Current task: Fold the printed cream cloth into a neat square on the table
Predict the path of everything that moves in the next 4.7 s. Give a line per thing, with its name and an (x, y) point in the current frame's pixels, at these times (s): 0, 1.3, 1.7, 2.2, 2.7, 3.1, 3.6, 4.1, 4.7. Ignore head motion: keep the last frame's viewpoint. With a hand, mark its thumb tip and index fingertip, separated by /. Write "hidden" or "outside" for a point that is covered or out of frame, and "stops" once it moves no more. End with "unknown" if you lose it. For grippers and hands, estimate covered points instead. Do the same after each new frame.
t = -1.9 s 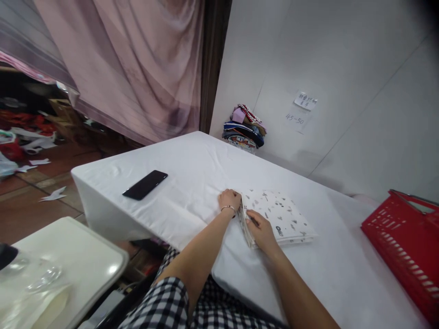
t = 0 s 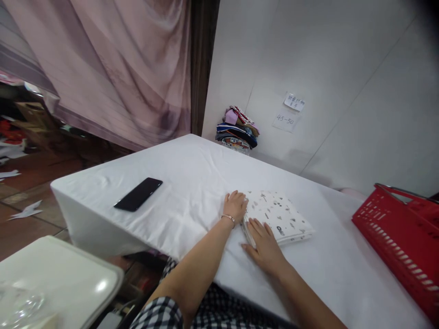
printed cream cloth: (276, 216) (274, 218) (271, 216) (273, 216) (273, 216) (271, 217) (266, 217) (271, 219) (266, 219)
left hand: (245, 201)/(246, 197) (233, 198)/(234, 196) (234, 197)/(235, 195) (236, 198)/(237, 193) (235, 197)/(235, 195) (235, 196)/(234, 196) (228, 191)/(228, 191) (241, 201)/(242, 198) (243, 201)/(242, 197)
right hand: (245, 246)/(245, 224) (243, 195)/(240, 190) stops

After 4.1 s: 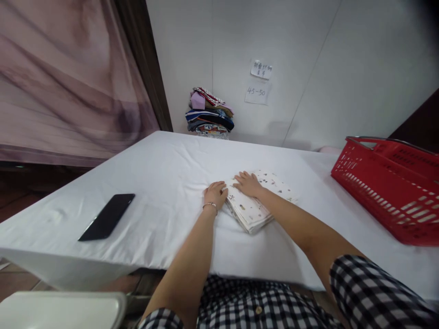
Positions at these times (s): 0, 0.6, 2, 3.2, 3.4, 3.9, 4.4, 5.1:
printed cream cloth: (259, 198) (255, 199) (258, 195) (241, 204) stops
left hand: (226, 190)/(227, 186) (229, 190)/(227, 186) (242, 203)/(230, 188) (206, 222)/(201, 205) (205, 223)/(201, 211) (202, 223)/(200, 219) stops
right hand: (233, 184)/(233, 176) (278, 186)/(278, 180) (285, 189)/(285, 187) (244, 217)/(238, 215) (223, 219)/(218, 218) (210, 215)/(207, 217) (207, 217)/(204, 221) (210, 216)/(207, 218)

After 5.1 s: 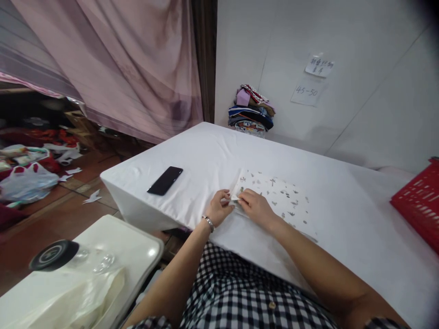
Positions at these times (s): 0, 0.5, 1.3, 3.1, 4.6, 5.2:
printed cream cloth: (274, 199) (274, 200) (274, 200) (269, 200) (271, 178) (270, 178)
left hand: (234, 206)/(229, 201) (229, 209)/(230, 204) (232, 207)/(230, 207) (236, 190)/(236, 194) (243, 176)/(240, 177) (242, 176)/(239, 176)
right hand: (240, 201)/(237, 202) (237, 210)/(237, 207) (238, 204)/(238, 205) (305, 206)/(310, 201) (299, 191)/(306, 186) (273, 201)/(271, 189)

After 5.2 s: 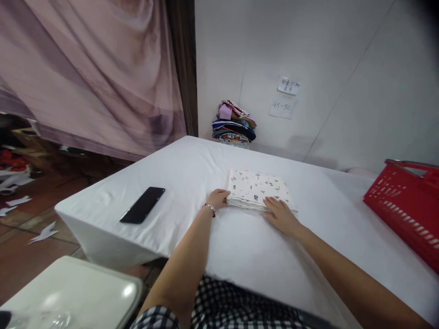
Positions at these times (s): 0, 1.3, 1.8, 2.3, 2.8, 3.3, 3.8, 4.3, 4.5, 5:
left hand: (231, 190)/(228, 191) (231, 194)/(227, 194) (232, 192)/(228, 194) (232, 198)/(227, 194) (230, 196)/(227, 192) (233, 199)/(228, 191) (232, 200)/(228, 190) (232, 197)/(227, 189) (231, 191)/(227, 190) (231, 197)/(226, 189)
right hand: (265, 214)/(261, 201) (234, 196)/(232, 195) (237, 192)/(235, 194) (236, 195)/(232, 196) (233, 199)/(231, 194) (235, 197)/(234, 194) (233, 197)/(234, 194) (233, 198)/(231, 196) (232, 200)/(230, 195) (239, 207)/(234, 194)

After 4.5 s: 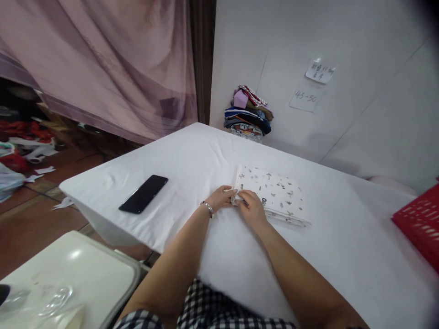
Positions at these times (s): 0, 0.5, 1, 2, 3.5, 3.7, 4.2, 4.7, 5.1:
left hand: (238, 191)/(233, 188) (237, 197)/(232, 186) (236, 197)/(232, 186) (233, 195)/(233, 186) (229, 198)/(233, 184) (231, 196)/(237, 186) (250, 208)/(252, 207) (251, 205)/(250, 211) (261, 184)/(259, 184)
right hand: (238, 201)/(236, 196) (245, 210)/(241, 195) (319, 230)/(313, 225) (313, 213)/(302, 214) (313, 222)/(310, 218) (312, 222)/(309, 219) (313, 224)/(311, 223) (295, 212)/(297, 201) (285, 197)/(286, 188)

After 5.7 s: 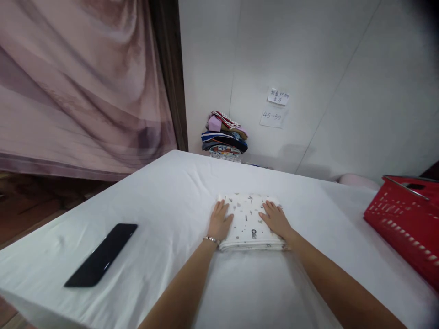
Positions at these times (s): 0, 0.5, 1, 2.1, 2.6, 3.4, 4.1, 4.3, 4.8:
printed cream cloth: (250, 221) (255, 221) (256, 221) (240, 228) (240, 229) (237, 232) (240, 233) (240, 232) (243, 230)
left hand: (231, 215)/(229, 205) (226, 210)/(218, 202) (226, 211)/(221, 201) (211, 207)/(204, 197) (226, 225)/(223, 214) (225, 226)/(223, 215) (225, 226)/(223, 215) (225, 226)/(223, 215) (218, 221)/(218, 215)
right hand: (261, 214)/(262, 205) (275, 203)/(282, 199) (275, 203)/(273, 204) (274, 263)/(272, 266) (252, 243)/(250, 226) (222, 201)/(221, 190) (219, 208)/(219, 198) (231, 221)/(229, 211) (276, 247)/(278, 233)

